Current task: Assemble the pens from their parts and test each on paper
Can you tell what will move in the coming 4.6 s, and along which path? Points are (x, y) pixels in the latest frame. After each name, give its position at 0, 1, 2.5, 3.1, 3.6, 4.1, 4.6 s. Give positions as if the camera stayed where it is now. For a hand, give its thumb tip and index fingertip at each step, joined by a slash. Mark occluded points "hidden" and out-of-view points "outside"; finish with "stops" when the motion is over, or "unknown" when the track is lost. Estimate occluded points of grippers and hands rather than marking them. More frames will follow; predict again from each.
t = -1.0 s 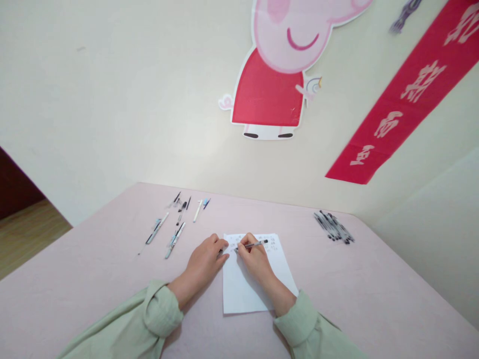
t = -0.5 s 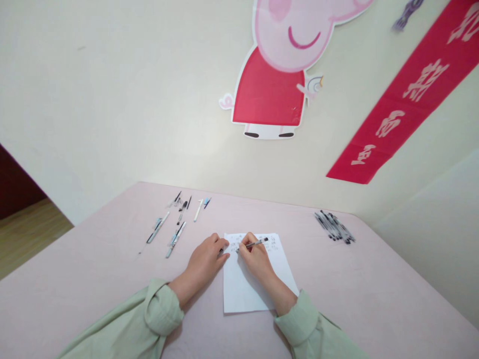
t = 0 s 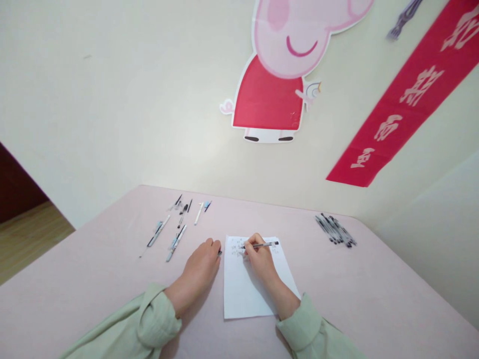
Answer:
clear pen with black grip: (260, 245) (252, 253) (250, 256) (252, 253) (240, 238) (243, 240) (337, 240)
clear and black pen cap: (219, 252) (225, 238) (230, 241) (230, 240) (224, 237) (224, 235) (328, 229)
left hand: (217, 257)/(221, 255) (224, 237)/(221, 235) (232, 250)/(233, 249) (231, 248)/(232, 249) (221, 232)/(219, 236) (222, 232)/(219, 233) (226, 234)/(226, 237)
right hand: (246, 244)/(247, 249) (238, 245)/(240, 247) (238, 247)/(240, 250) (238, 244)/(241, 248) (247, 237)/(246, 238) (251, 250)/(245, 247) (339, 243)/(334, 241)

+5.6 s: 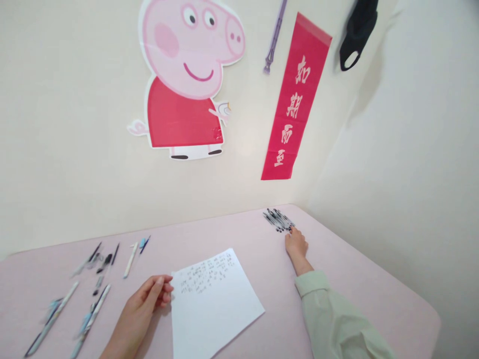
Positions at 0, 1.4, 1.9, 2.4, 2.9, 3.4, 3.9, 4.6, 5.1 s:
clear pen with black grip: (288, 226) (276, 226) stops
white pen barrel: (130, 260) (130, 260) (124, 263) (200, 282) (183, 311) (164, 333) stops
dark blue ink refill: (144, 245) (144, 245) (144, 245) (144, 245) (144, 245) (168, 265) (208, 267) (219, 275) (220, 274)
left hand: (168, 277)/(172, 281) (130, 280)/(134, 274) (122, 276)/(121, 278) (201, 298)/(201, 303) (146, 276)/(146, 269) (148, 288)/(153, 287) (181, 292)/(186, 289) (143, 251)/(149, 242) unknown
right hand: (291, 235)/(292, 229) (208, 289)/(203, 297) (189, 330)/(180, 345) (205, 278)/(202, 283) (197, 302)/(196, 287) (206, 299)/(201, 286) (204, 286)/(201, 280) (209, 274)/(204, 289) (209, 274)/(205, 289)

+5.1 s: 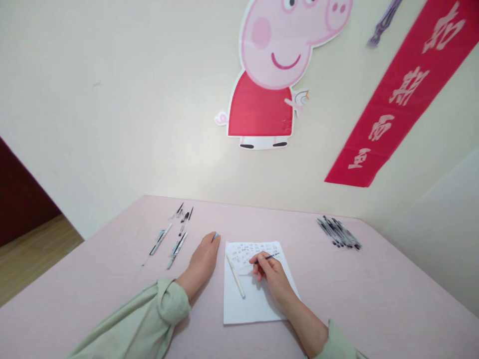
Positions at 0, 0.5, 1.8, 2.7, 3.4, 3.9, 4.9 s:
white pen barrel: (236, 275) (236, 275) (236, 275) (236, 275) (233, 274) (244, 260) (245, 262)
dark blue ink refill: (266, 257) (268, 257) (243, 261) (240, 264) (215, 245) (213, 240) (212, 240)
small white pen tip: hidden hidden (230, 255) (231, 258) (207, 240) (204, 237) (203, 236)
right hand: (259, 253)/(251, 264) (261, 253)/(253, 261) (252, 267)/(244, 268) (250, 270)/(251, 277) (244, 280)/(243, 278) (258, 272)/(258, 275) (259, 273)/(260, 276)

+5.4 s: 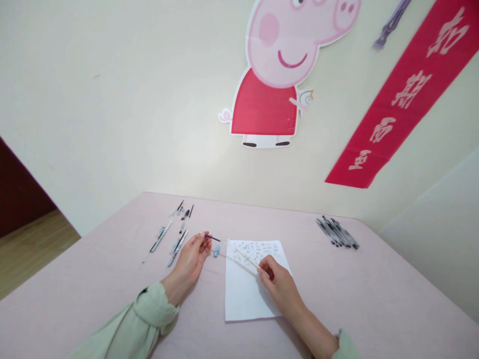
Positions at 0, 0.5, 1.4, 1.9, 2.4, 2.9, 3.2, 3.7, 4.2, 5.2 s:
small white pen tip: (204, 235) (205, 235) (206, 236) (210, 237) (227, 251) stops
left hand: (203, 236)/(206, 235) (204, 235)/(206, 235) (206, 234)/(207, 235) (212, 235)/(212, 236) (233, 252)/(236, 250) (231, 250)/(234, 249) (232, 251)/(234, 250) (229, 249)/(234, 250) stops
right hand: (260, 272)/(262, 275) (261, 272)/(262, 275) (261, 268)/(262, 273) (265, 262)/(264, 265) (259, 266)/(257, 267) (257, 267)/(257, 270) (257, 267)/(257, 271) (258, 267)/(256, 274) (258, 266)/(256, 269) (254, 271)/(256, 279)

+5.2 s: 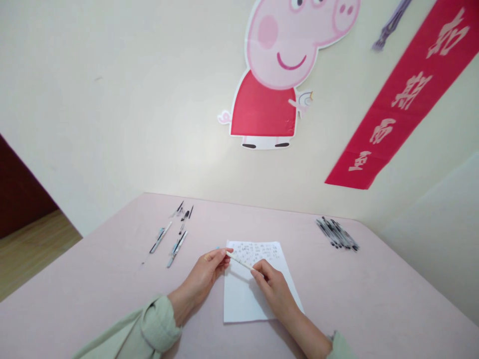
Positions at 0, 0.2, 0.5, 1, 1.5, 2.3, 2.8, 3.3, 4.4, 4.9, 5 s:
white pen barrel: (244, 264) (243, 265) (247, 264) (285, 259) (285, 260) (278, 263) stops
small white pen tip: (227, 253) (227, 255) (230, 257) (264, 257) (267, 264) (262, 265) stops
left hand: (228, 250)/(233, 253) (228, 250)/(233, 253) (232, 255)/(236, 255) (244, 274)/(247, 274) (245, 282)/(247, 286) stops
right hand: (253, 272)/(255, 281) (253, 272)/(254, 284) (258, 264)/(254, 264) (270, 252)/(266, 258) (270, 259)/(272, 263) (266, 264)/(267, 267) stops

